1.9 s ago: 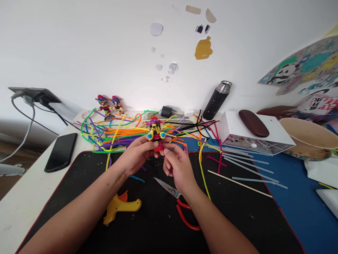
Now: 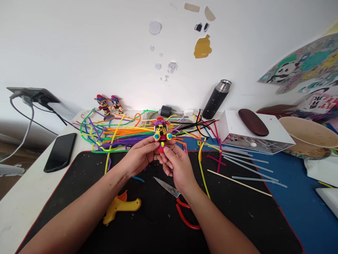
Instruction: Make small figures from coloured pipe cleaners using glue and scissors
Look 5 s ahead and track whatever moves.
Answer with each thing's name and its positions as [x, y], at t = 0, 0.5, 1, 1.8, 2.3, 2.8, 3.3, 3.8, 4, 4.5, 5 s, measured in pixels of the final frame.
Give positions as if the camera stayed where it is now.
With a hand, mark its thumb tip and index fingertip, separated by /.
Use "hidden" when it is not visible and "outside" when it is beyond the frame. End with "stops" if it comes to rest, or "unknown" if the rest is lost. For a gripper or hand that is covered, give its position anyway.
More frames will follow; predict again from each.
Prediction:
left hand: [163, 144]/[165, 145] [162, 146]/[163, 146] [164, 146]/[163, 146] [165, 149]/[165, 148] [166, 149]/[164, 148] [165, 151]/[162, 147] [166, 149]/[164, 147] [162, 148]/[161, 146] [162, 149]/[161, 146] [166, 153]/[163, 149] [165, 152]/[163, 152]
right hand: [164, 146]/[163, 152] [163, 147]/[162, 153] [163, 147]/[161, 151] [163, 147]/[162, 153] [161, 148]/[162, 152] [160, 149]/[160, 153] [159, 149]/[160, 152] [158, 150]/[158, 151] [158, 150]/[159, 151] stops

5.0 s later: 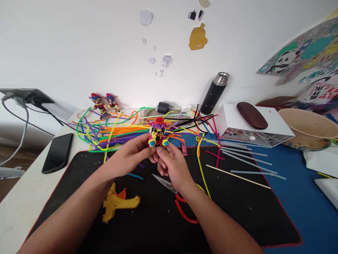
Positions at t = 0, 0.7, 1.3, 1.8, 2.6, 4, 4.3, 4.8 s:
left hand: [160, 149]/[159, 149] [159, 146]/[160, 144] stops

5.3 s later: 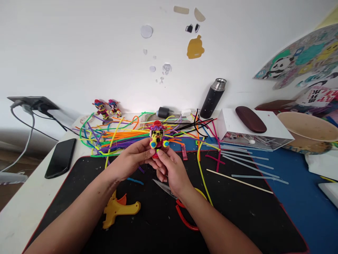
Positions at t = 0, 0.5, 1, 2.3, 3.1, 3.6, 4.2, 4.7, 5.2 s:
multicoloured pipe cleaner figure with red hat: [157, 139] [152, 134] [152, 136] [157, 139] [158, 139] [152, 134] [153, 147] [163, 164] [165, 168]
left hand: [159, 152]/[162, 149] [152, 145]/[155, 146] [152, 146]/[155, 146] [158, 150]/[160, 148] [159, 150]/[160, 147] [153, 146]/[154, 143] [153, 152]/[151, 153] [168, 168]/[164, 163] [171, 170]/[165, 165]
right hand: [158, 150]/[157, 154] [162, 147]/[158, 157] [160, 148]/[157, 156] [158, 148]/[156, 154] [158, 148]/[155, 153] [160, 147]/[157, 155] [173, 140]/[165, 145] [180, 138]/[171, 142] [177, 141]/[167, 145]

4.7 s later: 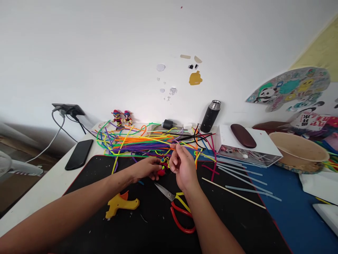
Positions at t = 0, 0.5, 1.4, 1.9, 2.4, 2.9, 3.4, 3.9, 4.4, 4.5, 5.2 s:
long yellow pipe cleaner: [196, 162] [196, 162] [196, 162] [196, 162] [196, 162] [196, 162] [196, 162] [196, 162] [205, 183] [208, 183] [153, 122]
shorter yellow pipe cleaner: hidden hidden hidden hidden hidden hidden [193, 128] [200, 171] [203, 178] [205, 178] [147, 111]
left hand: [166, 170]/[164, 167] [169, 173]/[164, 169] [168, 145]/[169, 142] [170, 153]/[163, 152] [177, 144]/[174, 149] [189, 144]/[188, 147] [185, 127]/[185, 129] [191, 165]/[195, 169] [194, 174]/[193, 174] [194, 174]/[194, 174] [156, 126]/[152, 130]
right hand: [177, 143]/[171, 147] [175, 144]/[168, 148] [176, 146]/[176, 156] [166, 150]/[166, 161] [168, 150]/[167, 165] [165, 151]/[162, 165] [150, 161]/[154, 171] [138, 173]/[146, 179] [132, 180]/[142, 185] [131, 182]/[141, 186] [142, 173]/[147, 182]

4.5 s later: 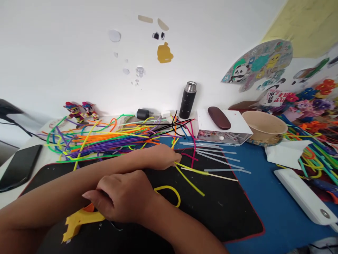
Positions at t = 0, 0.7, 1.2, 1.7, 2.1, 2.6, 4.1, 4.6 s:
long yellow pipe cleaner: [183, 175] [76, 110] [78, 133] [53, 164] [92, 164] [102, 173] [118, 170] [101, 184]
shorter yellow pipe cleaner: [184, 167] [88, 97] [101, 121] [55, 117] [83, 129] [97, 134] [114, 140] [125, 151]
left hand: [173, 165]/[174, 164] [107, 118]/[105, 124] [104, 139]/[108, 144] [70, 117]/[75, 122] [91, 137]/[93, 134] [94, 146]/[98, 144] [113, 150]/[116, 148] [122, 162]/[124, 160]
right hand: [82, 196]/[103, 195] [96, 183]/[109, 190] [117, 160]/[123, 149] [102, 172]/[106, 183] [108, 170]/[111, 169] [114, 158]/[116, 155] [144, 137]/[150, 127] [134, 143]/[137, 141]

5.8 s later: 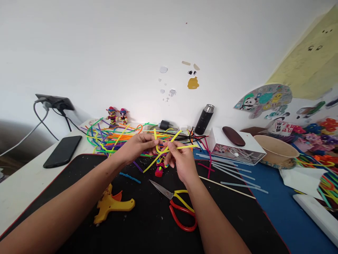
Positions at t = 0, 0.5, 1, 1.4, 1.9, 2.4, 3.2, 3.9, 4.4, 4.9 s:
long yellow pipe cleaner: [168, 150] [169, 156] [167, 160] [169, 160] [172, 156] [171, 157] [172, 157] [171, 158] [165, 154] [170, 157]
shorter yellow pipe cleaner: [162, 152] [158, 150] [156, 152] [155, 151] [159, 144] [158, 142] [157, 141] [154, 143] [153, 147] [155, 155]
left hand: [163, 142]/[159, 148] [163, 147]/[159, 150] [162, 148]/[159, 150] [161, 145]/[156, 148] [159, 139]/[157, 140] [159, 139]/[157, 138] [158, 139]/[157, 139] [159, 140]/[153, 143] [156, 149]/[150, 152] [156, 161]/[153, 163]
right hand: [168, 141]/[163, 145] [158, 148]/[156, 158] [154, 151]/[155, 162] [156, 149]/[155, 159] [165, 142]/[157, 153] [165, 143]/[159, 155] [162, 146]/[162, 157] [159, 148]/[157, 156] [157, 149]/[158, 156] [156, 149]/[159, 157]

